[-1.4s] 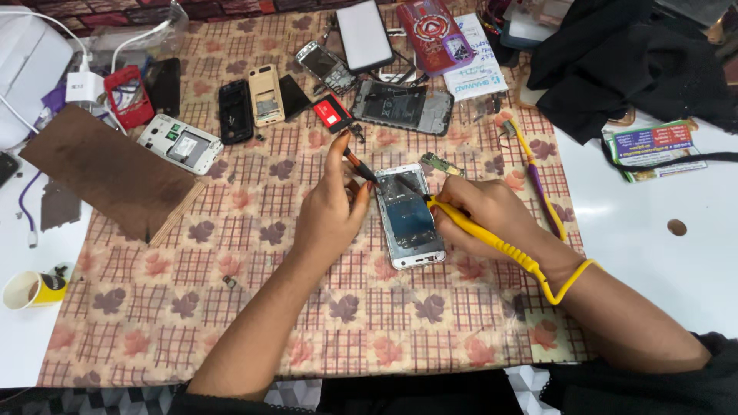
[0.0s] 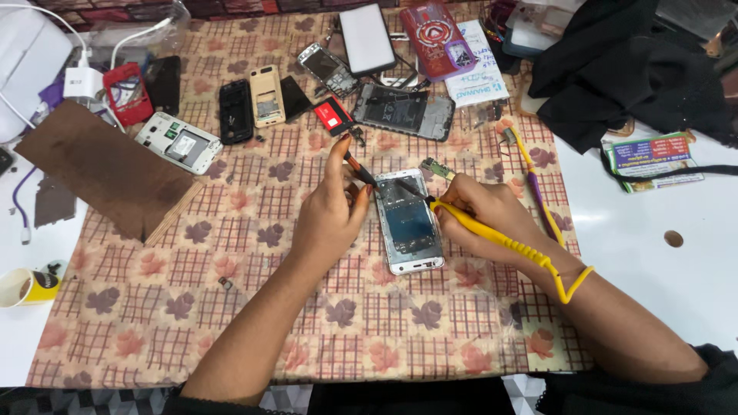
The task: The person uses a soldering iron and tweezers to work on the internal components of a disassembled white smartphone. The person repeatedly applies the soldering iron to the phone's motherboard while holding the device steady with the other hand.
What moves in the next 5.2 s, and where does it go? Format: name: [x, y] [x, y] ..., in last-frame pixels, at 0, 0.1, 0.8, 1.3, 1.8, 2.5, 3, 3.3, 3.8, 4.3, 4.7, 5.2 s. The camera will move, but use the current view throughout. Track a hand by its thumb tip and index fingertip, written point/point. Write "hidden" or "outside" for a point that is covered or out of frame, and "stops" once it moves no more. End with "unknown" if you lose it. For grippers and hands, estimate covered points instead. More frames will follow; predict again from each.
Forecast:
yellow soldering iron: [475, 226] [474, 225] [472, 227] [471, 228] [483, 204] [475, 223] [476, 227] [474, 229] [443, 264] [477, 229] [473, 236] [482, 214]
right hand: [443, 215]/[455, 208] [443, 215]/[454, 207] [441, 216]/[453, 208] [440, 218]/[452, 210] [452, 194]/[458, 198] [448, 208]/[454, 207] [447, 212]/[455, 211] [446, 215]/[453, 211] [420, 240]/[435, 241] [448, 214]/[453, 212] [444, 221]/[449, 212] [453, 201]/[456, 203]

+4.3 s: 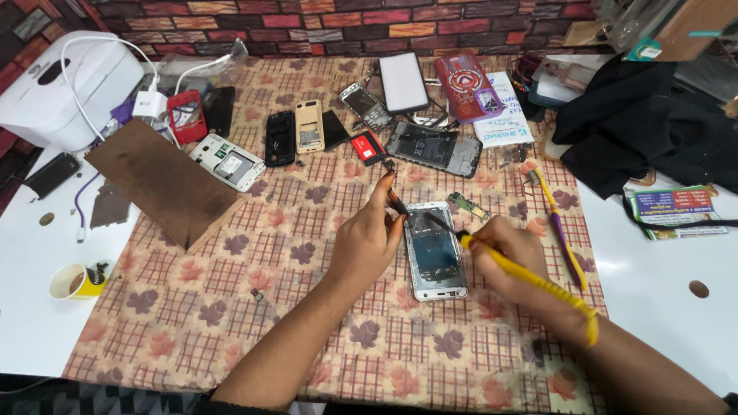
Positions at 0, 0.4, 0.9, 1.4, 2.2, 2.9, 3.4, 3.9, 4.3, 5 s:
yellow soldering iron: [504, 263] [500, 270] [510, 249] [524, 237] [529, 226] [531, 229] [528, 234] [489, 294] [509, 275] [513, 252]
right hand: [476, 246]/[481, 245] [472, 252]/[478, 245] [482, 235]/[484, 237] [496, 225]/[495, 227] [509, 213]/[502, 223] [506, 216]/[502, 222] [500, 223]/[497, 226] [469, 268]/[480, 271] [478, 258]/[480, 256] [484, 237]/[489, 238]

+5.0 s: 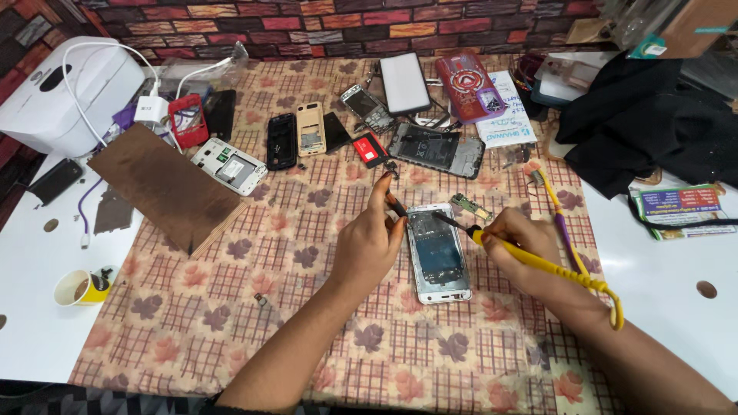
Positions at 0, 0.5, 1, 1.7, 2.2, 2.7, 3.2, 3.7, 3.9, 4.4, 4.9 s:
yellow soldering iron: [518, 254] [527, 239] [523, 246] [512, 267] [484, 295] [475, 302] [510, 236] [517, 228] [513, 232] [503, 245] [498, 250]
right hand: [488, 238]/[493, 240] [500, 227]/[498, 231] [494, 231]/[495, 232] [482, 245]/[490, 243] [464, 270]/[479, 272] [459, 274]/[470, 276] [475, 228]/[480, 207] [493, 217]/[484, 211] [488, 222]/[483, 220] [471, 239]/[471, 227] [469, 243]/[471, 236]

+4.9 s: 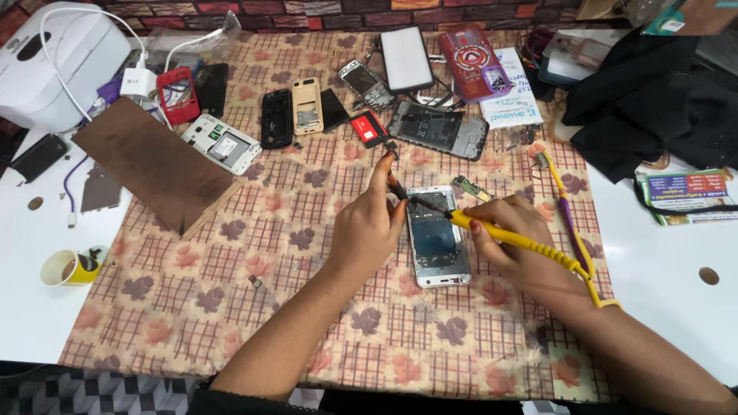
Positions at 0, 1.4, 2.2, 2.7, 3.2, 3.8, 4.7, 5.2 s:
yellow soldering iron: [499, 233] [506, 227] [517, 229] [516, 229] [511, 236] [508, 237] [516, 238] [514, 241]
right hand: [470, 226]/[472, 218] [479, 219]/[476, 211] [490, 217]/[488, 213] [487, 216]/[488, 214] [479, 225]/[479, 220] [480, 226]/[481, 222] [489, 227]/[491, 221] [484, 229]/[485, 226]

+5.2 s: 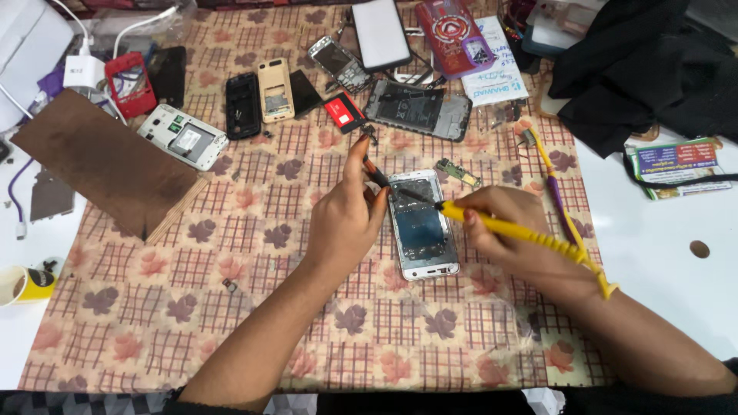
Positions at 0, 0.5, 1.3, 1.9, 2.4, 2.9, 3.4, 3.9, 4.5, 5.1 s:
yellow soldering iron: [494, 225] [449, 289] [512, 178] [508, 197] [507, 199] [503, 202] [508, 192] [502, 203] [500, 203] [505, 194]
left hand: [386, 191]/[359, 139] [384, 193]/[361, 143] [380, 192]/[353, 141] [380, 192]/[353, 139] [383, 195]/[358, 141] [386, 195]/[364, 143] [388, 194]/[367, 145] [381, 194]/[359, 145] [384, 194]/[360, 142] [390, 199]/[372, 148]
right hand: [464, 214]/[464, 211] [431, 269]/[443, 259] [480, 186]/[476, 162] [476, 193]/[478, 186] [476, 194]/[476, 186] [473, 197]/[476, 188] [477, 191]/[475, 187] [471, 199]/[472, 186] [465, 202]/[467, 190] [474, 191]/[473, 187]

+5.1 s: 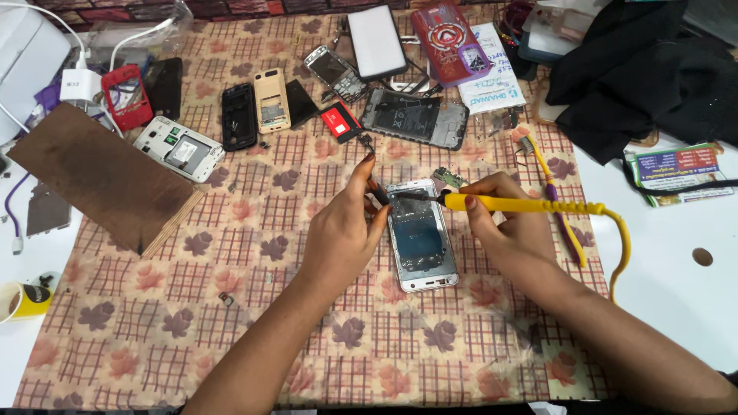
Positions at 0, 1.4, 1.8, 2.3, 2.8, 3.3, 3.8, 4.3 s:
yellow soldering iron: [500, 204] [491, 233] [495, 227] [494, 231] [488, 232] [490, 226] [487, 230] [475, 255]
black and orange screwdriver: [376, 189] [370, 189] [369, 187] [360, 187] [357, 183] [360, 186] [363, 186] [369, 188]
left hand: [386, 211]/[367, 160] [382, 207]/[354, 157] [381, 206]/[353, 155] [380, 205]/[340, 149] [374, 203]/[330, 153] [377, 205]/[335, 159] [377, 205]/[337, 161] [384, 209]/[346, 164]
right hand: [470, 202]/[468, 198] [458, 225]/[460, 215] [461, 221]/[466, 209] [459, 221]/[463, 212] [453, 227]/[455, 215] [453, 224]/[457, 215] [453, 225]/[455, 212] [445, 243]/[445, 227]

